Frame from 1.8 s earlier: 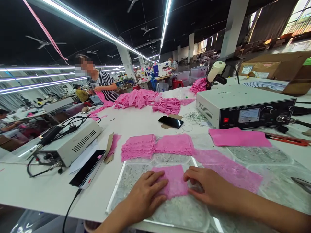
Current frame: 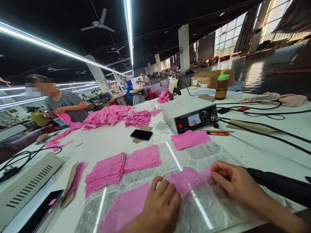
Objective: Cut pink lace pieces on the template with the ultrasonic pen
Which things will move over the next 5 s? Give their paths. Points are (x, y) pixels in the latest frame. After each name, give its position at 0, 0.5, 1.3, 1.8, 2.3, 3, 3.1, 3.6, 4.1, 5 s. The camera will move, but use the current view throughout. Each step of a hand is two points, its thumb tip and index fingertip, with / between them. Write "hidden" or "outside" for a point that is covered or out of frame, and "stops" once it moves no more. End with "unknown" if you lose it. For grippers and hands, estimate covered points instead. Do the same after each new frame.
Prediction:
sheer pink lace piece: (190, 179) (200, 194) (202, 191) (202, 191) (202, 191) (202, 191) (202, 191) (202, 191) hidden hidden
solid pink fabric piece: (190, 139) (190, 139) (190, 138) (187, 139) (190, 138) (187, 138) (186, 139) (195, 185) (209, 189) (202, 186)
left hand: (175, 195)/(179, 199) (184, 209)/(188, 191) (182, 143)/(180, 139) (182, 144)/(181, 140) (180, 140)/(179, 137) unknown
right hand: (208, 171)/(214, 179) (224, 188)/(224, 193) (203, 142)/(201, 142) (185, 142)/(187, 142) (185, 146)/(184, 146) (185, 140)/(186, 139) (190, 141)/(188, 141) (222, 189)/(208, 190) (238, 191)/(225, 187) (243, 191)/(239, 194)

